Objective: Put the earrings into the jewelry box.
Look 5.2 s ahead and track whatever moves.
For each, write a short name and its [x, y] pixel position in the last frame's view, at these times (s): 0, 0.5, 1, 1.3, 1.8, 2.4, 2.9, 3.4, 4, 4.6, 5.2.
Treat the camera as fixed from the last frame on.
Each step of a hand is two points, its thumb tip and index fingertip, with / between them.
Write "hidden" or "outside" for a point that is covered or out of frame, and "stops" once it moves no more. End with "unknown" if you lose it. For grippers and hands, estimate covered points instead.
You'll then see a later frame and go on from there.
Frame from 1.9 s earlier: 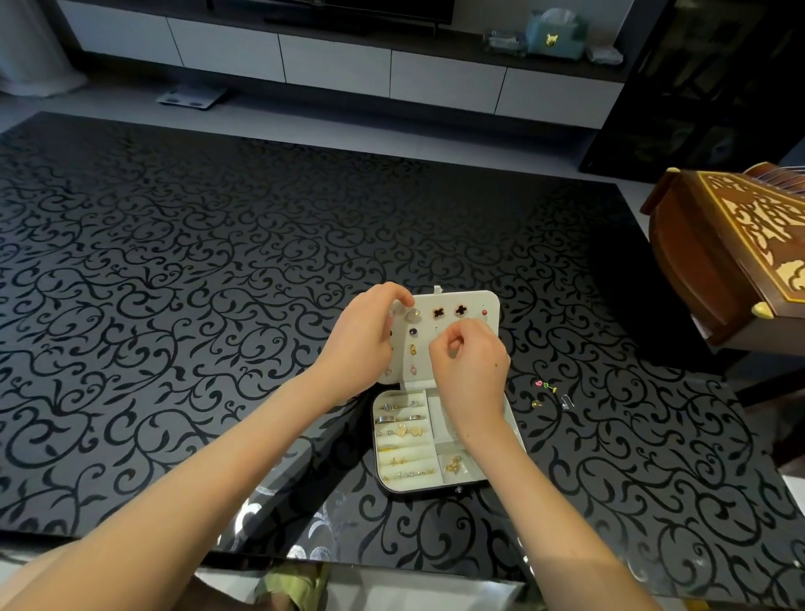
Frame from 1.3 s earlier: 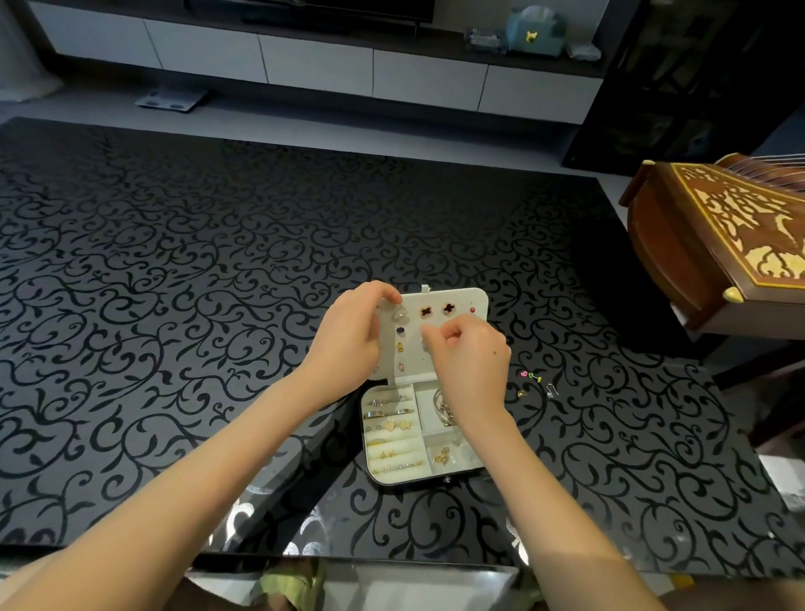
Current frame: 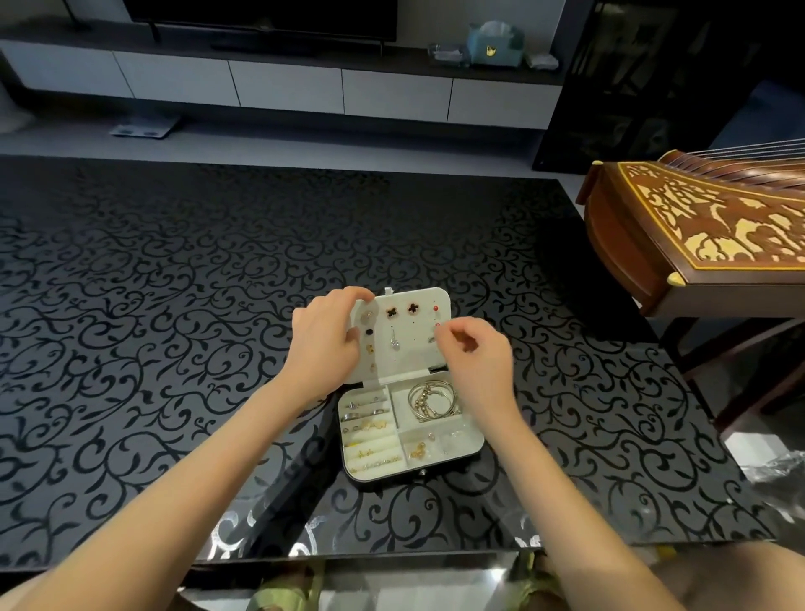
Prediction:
silver drop earring: [433, 336] hidden hidden hidden hidden hidden [403, 337] stops
yellow stud earring: [507, 371] [507, 371] [507, 371] [507, 371] [507, 371] [507, 371] [508, 371] [508, 374] [527, 379] [519, 366] [399, 447]
left hand: [347, 327]/[370, 293] [344, 329]/[363, 294] [340, 326]/[362, 293] [339, 325]/[363, 294] [346, 319]/[359, 294] [383, 285]/[380, 298] [352, 303]/[363, 295] [346, 319]/[357, 307] [503, 357]/[504, 351] [475, 348]/[479, 351] [380, 441]/[384, 439]
right hand: [437, 331]/[432, 341] [428, 325]/[421, 341] [431, 324]/[420, 332] [420, 327]/[412, 334] [428, 322]/[423, 338] [420, 331]/[415, 336] [516, 362]/[513, 360] [511, 369]/[511, 370] [531, 377]/[531, 385] [521, 365]/[519, 370] [402, 442]/[401, 450]

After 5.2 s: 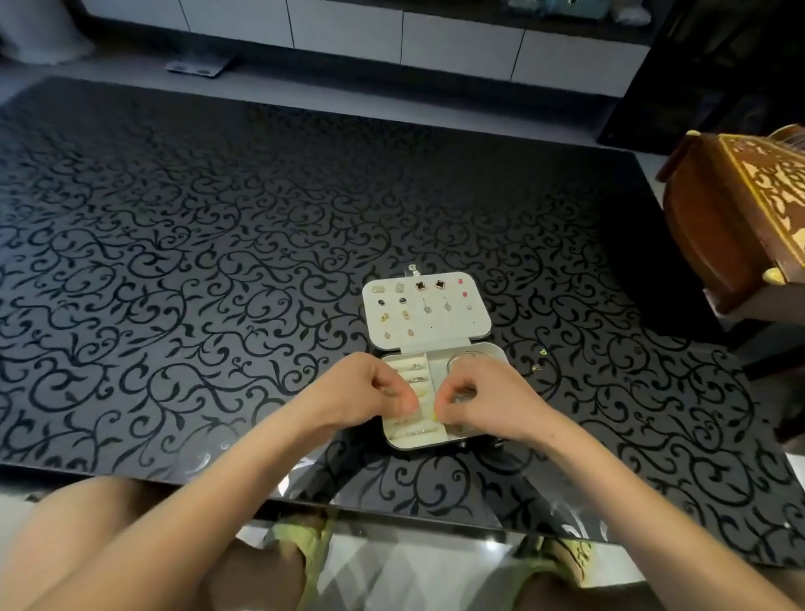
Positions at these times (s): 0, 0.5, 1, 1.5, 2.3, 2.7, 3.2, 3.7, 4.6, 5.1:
left hand: [416, 408]/[420, 407] [422, 405]/[423, 408] [424, 404]/[423, 405] [421, 403]/[421, 409] [425, 403]/[426, 406] [429, 405]/[426, 402] [404, 367]/[396, 366] [417, 371]/[426, 382] [396, 413]/[391, 418] [395, 413]/[393, 411]
right hand: [438, 412]/[438, 420] [432, 402]/[431, 414] [442, 381]/[441, 395] [495, 397]/[493, 407] [515, 398]/[511, 409] [562, 361]/[553, 364] [545, 339]/[542, 348] [476, 364]/[473, 340] [458, 393]/[453, 394] [494, 382]/[489, 387]

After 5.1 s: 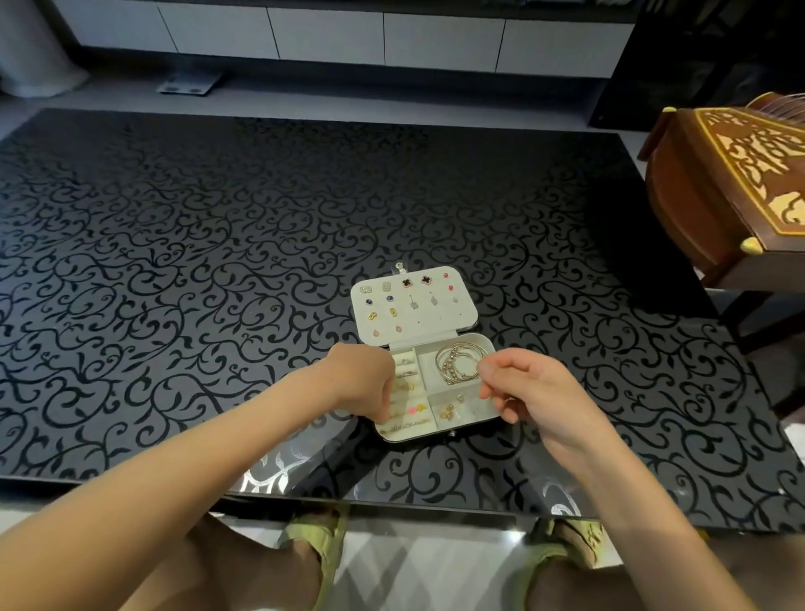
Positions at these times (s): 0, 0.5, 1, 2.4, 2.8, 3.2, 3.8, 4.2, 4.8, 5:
small gold earring: [523, 354] [523, 354] hidden hidden hidden hidden [397, 369] hidden hidden hidden
left hand: [386, 406]/[384, 404] [395, 408]/[378, 393] [403, 367]/[378, 364] [374, 369]/[381, 373] [367, 366]/[372, 371] [374, 369]/[377, 374] [389, 366]/[395, 372] [339, 330]/[345, 334] [359, 297]/[347, 306] [368, 287]/[350, 307]
right hand: [477, 370]/[473, 374] [557, 345]/[547, 351] [523, 345]/[522, 344] [417, 392]/[412, 376] [414, 392]/[400, 378] [403, 387]/[416, 365] [384, 360]/[385, 371] [401, 388]/[410, 398] [398, 385]/[413, 389] [395, 389]/[402, 380]

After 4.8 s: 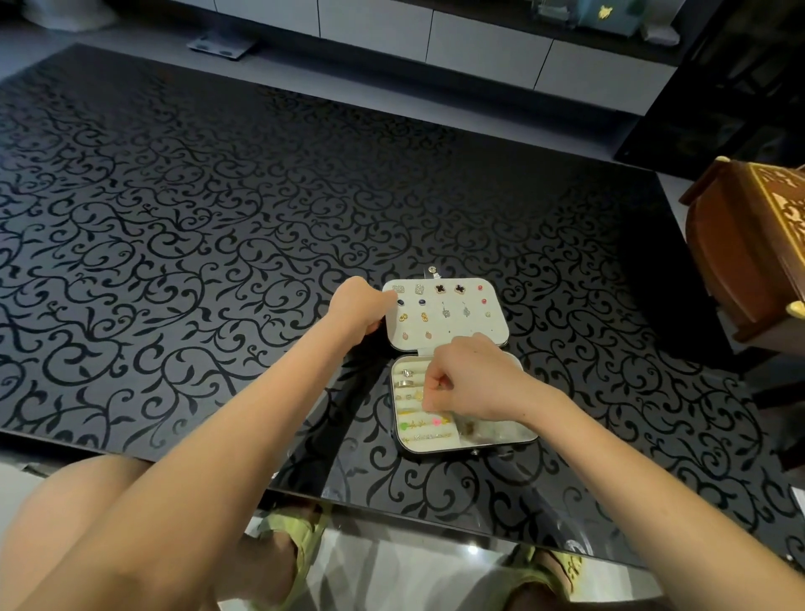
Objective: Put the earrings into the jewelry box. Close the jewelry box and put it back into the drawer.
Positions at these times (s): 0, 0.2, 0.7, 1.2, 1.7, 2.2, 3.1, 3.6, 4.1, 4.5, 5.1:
black jewelry box with white lining: [453, 358] [453, 356] [463, 352] [465, 359] [461, 387] [457, 383] [455, 388] [456, 387] [460, 388] [327, 381] outside
left hand: [390, 296]/[378, 303] [401, 287]/[381, 304] [420, 277]/[413, 269] [421, 299]/[418, 281] [411, 359]/[422, 328] [391, 411]/[420, 375] [364, 414]/[425, 377] [363, 417]/[420, 378] [421, 394]/[415, 398] [236, 414]/[210, 355] outside
right hand: [426, 394]/[443, 402] [421, 397]/[432, 390] [516, 218]/[516, 214] [502, 275]/[479, 279] [484, 364]/[491, 361] [492, 431]/[474, 418] [451, 450]/[461, 411] [455, 463]/[461, 420] [510, 400]/[532, 379] [407, 435]/[437, 379] [183, 483]/[196, 437]

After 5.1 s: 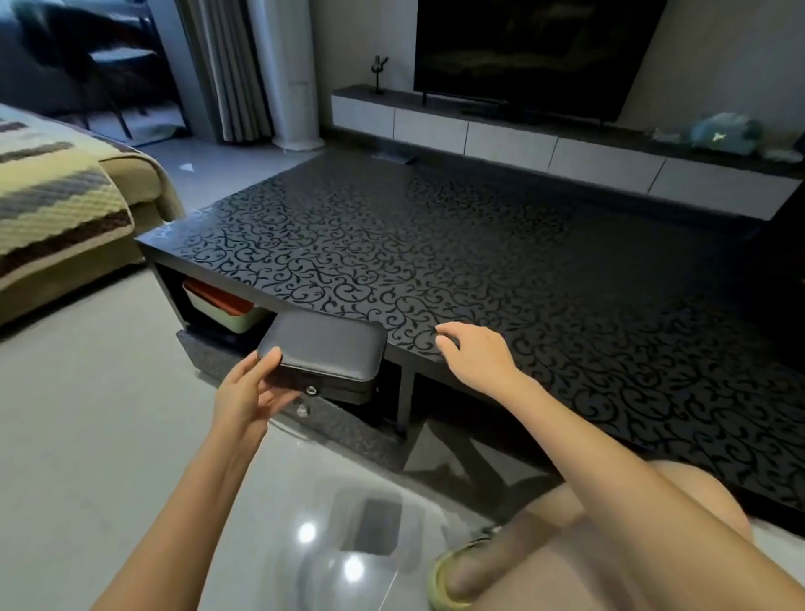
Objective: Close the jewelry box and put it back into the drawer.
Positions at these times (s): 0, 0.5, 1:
black jewelry box with white lining: [322, 354] [329, 396] [339, 393]
left hand: [282, 354]/[266, 353] [306, 388]/[294, 397] [322, 373]/[316, 383]
right hand: [438, 331]/[435, 322] [395, 352]/[406, 329] [396, 352]/[406, 325]

